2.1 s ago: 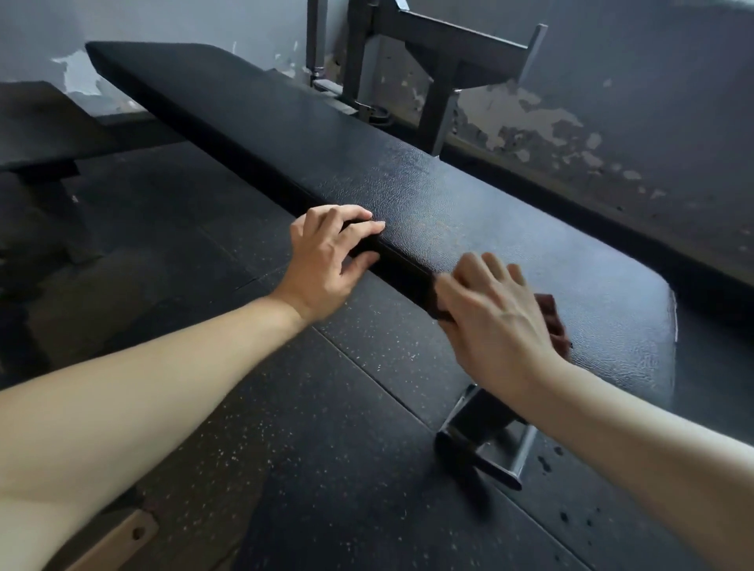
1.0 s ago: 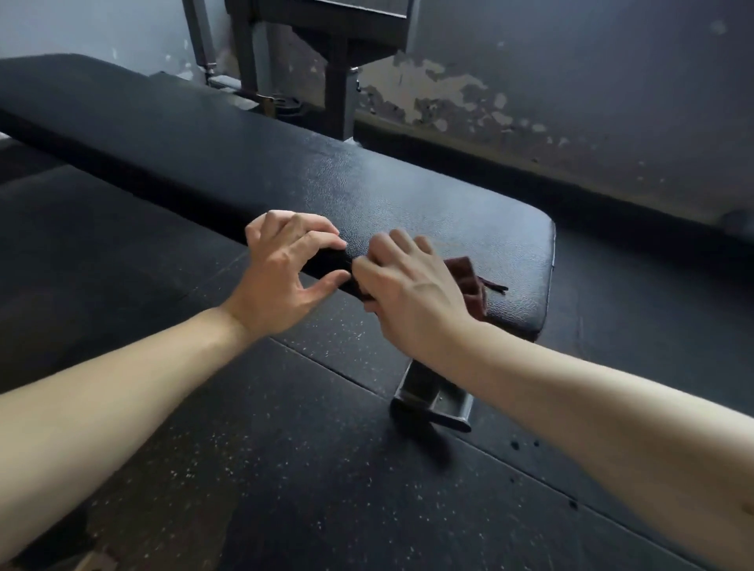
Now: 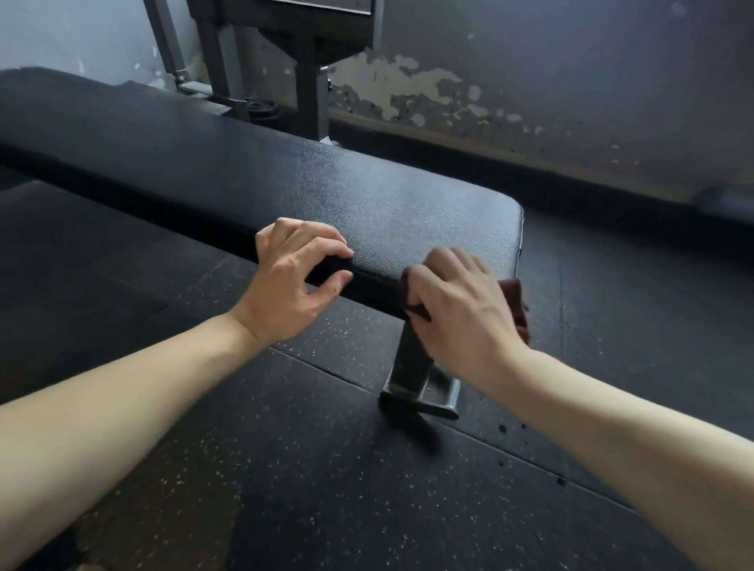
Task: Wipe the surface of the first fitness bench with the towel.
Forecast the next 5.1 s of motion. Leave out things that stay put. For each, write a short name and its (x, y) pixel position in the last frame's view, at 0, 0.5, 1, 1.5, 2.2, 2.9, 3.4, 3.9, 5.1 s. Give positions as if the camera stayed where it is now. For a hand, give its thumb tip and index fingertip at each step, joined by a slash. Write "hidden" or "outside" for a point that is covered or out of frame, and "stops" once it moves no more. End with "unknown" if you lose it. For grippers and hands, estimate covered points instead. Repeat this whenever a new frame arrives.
dark red-brown towel: (511, 304) (480, 318) (435, 427) (429, 395) (465, 288) (460, 303) (497, 304) (482, 295) (500, 311)
left hand: (350, 271)/(347, 256) (379, 303)/(379, 283) (430, 374)/(411, 365) (431, 361)/(415, 367) (391, 277)/(394, 270) (364, 286)/(359, 252) (353, 278)/(358, 251) (351, 277)/(349, 249) (366, 275)/(372, 260)
right hand: (417, 308)/(420, 296) (449, 337)/(470, 311) (441, 355)/(418, 380) (423, 393)/(463, 372) (472, 299)/(473, 269) (446, 314)/(451, 285) (409, 303)/(395, 303) (392, 309)/(390, 312) (410, 310)/(410, 314)

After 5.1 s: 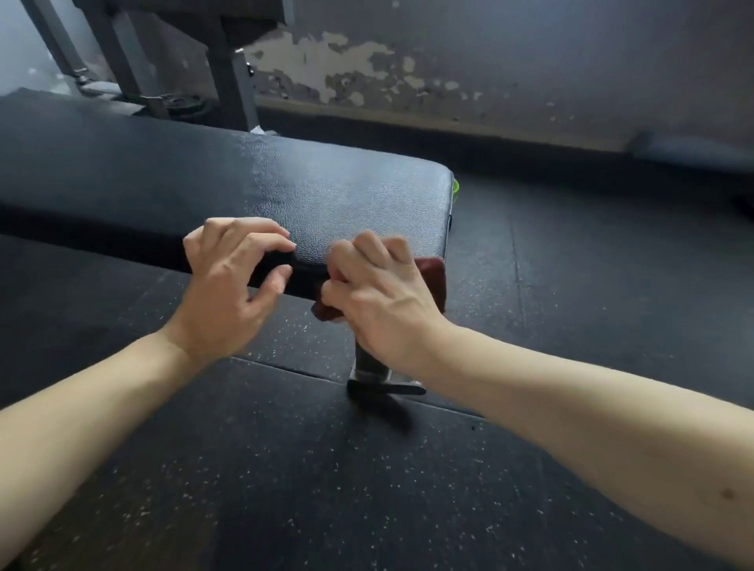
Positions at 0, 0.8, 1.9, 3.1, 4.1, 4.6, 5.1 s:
dark red-brown towel: (430, 280) (450, 306) (441, 303) (451, 247) hidden hidden outside
left hand: (287, 264)/(292, 248) (424, 283)/(417, 244) (440, 227)/(414, 196) (438, 218)/(408, 200) unknown
right hand: (338, 294)/(340, 299) (464, 260)/(461, 262) (454, 238)/(448, 257) (456, 213)/(448, 226) unknown

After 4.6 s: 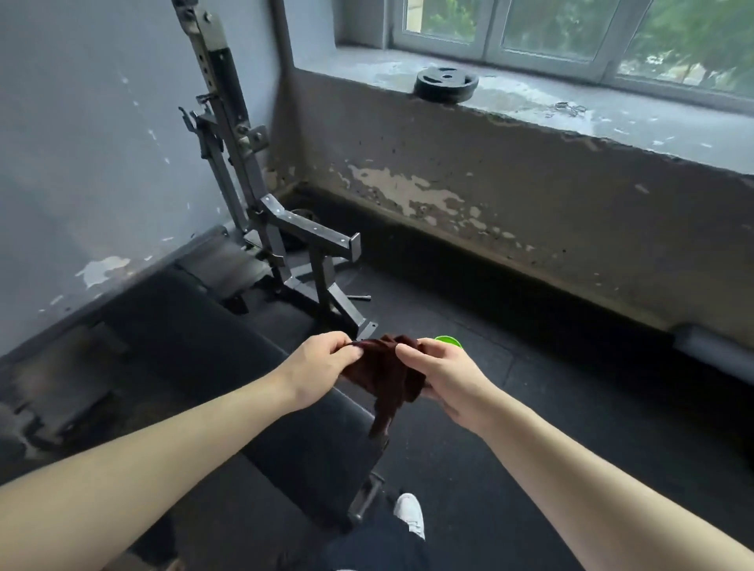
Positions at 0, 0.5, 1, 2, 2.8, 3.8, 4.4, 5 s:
dark red-brown towel: (386, 372) (402, 258) (412, 211) (302, 214) (245, 244) (206, 284) (189, 283) (190, 283)
left hand: (358, 347)/(355, 365) (388, 251)/(383, 258) (408, 209)/(403, 207) (297, 206)/(290, 202) (217, 251)/(209, 251) (204, 290)/(186, 289) stops
right hand: (399, 349)/(394, 352) (401, 232)/(395, 241) (395, 187)/(394, 201) (315, 221)/(302, 218) (241, 233)/(239, 248) (204, 274)/(199, 277) (189, 282)/(182, 279) (195, 284)/(185, 280)

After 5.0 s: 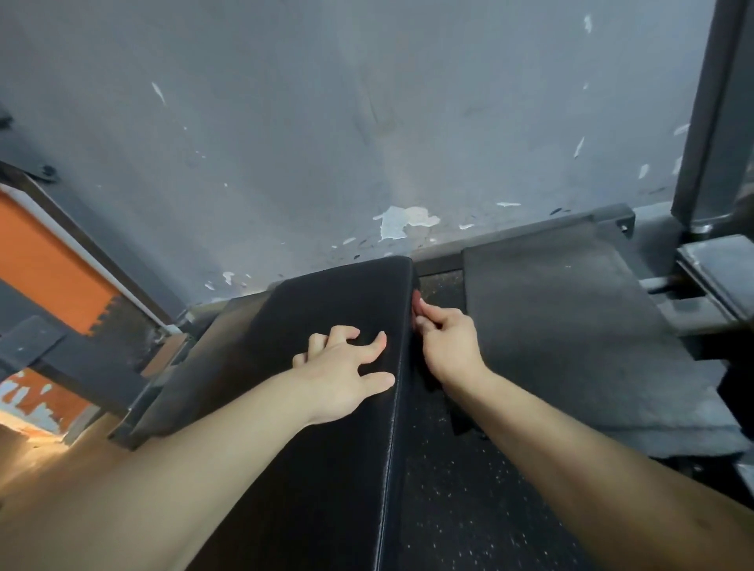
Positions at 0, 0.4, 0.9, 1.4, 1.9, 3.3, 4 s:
dark red-brown towel: (417, 316) (415, 321) (415, 321) (415, 320) (417, 328) hidden (415, 342)
left hand: (391, 371)/(388, 332) (390, 372)/(387, 333) (389, 370)/(385, 333) (389, 369)/(384, 331) (387, 368)/(384, 331) (376, 419)/(359, 381) (376, 437)/(361, 400)
right hand: (424, 323)/(411, 302) (421, 323)/(407, 307) (424, 321)/(411, 313) (420, 316)/(406, 312) (418, 319)/(407, 317) (391, 310)/(372, 309) (427, 335)/(424, 313)

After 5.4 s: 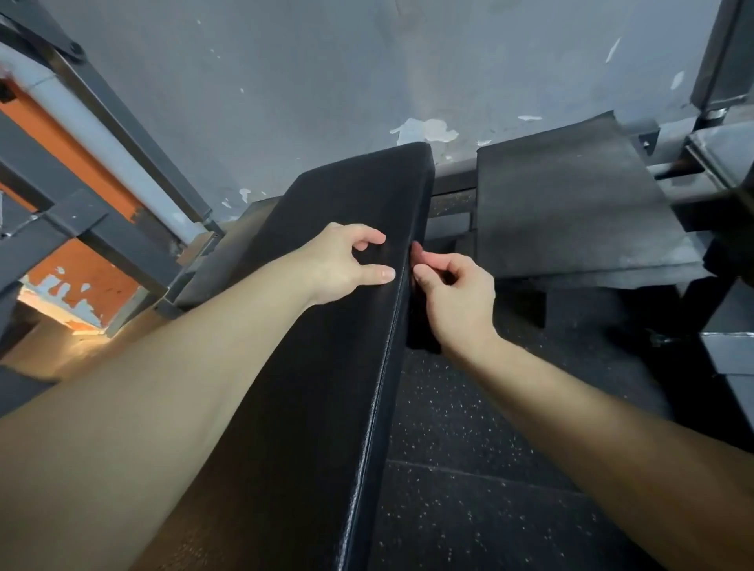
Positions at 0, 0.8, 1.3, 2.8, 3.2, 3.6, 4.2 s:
dark red-brown towel: (418, 308) (415, 319) (415, 371) (409, 408) (437, 396) (441, 400) (417, 397)
left hand: (393, 268)/(385, 234) (384, 300)/(378, 278) (385, 299)/(379, 280) (375, 306)/(380, 288) (392, 338)/(414, 310) (405, 342)/(394, 344) (445, 326)/(431, 333)
right hand: (422, 271)/(418, 262) (417, 276)/(413, 270) (411, 318)/(411, 313) (407, 354)/(403, 347) (437, 344)/(427, 344) (426, 366)/(417, 340) (451, 324)/(417, 349)

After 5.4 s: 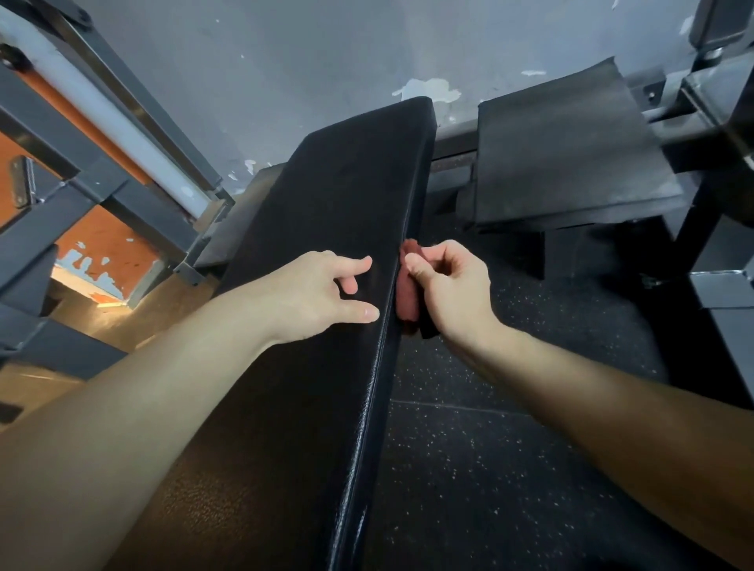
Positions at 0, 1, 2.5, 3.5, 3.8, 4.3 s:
dark red-brown towel: (410, 288) (422, 372) hidden hidden hidden (438, 498)
left hand: (377, 305)/(372, 253) (335, 346)/(339, 316) unknown
right hand: (410, 255)/(418, 267) (446, 320)/(436, 321) unknown

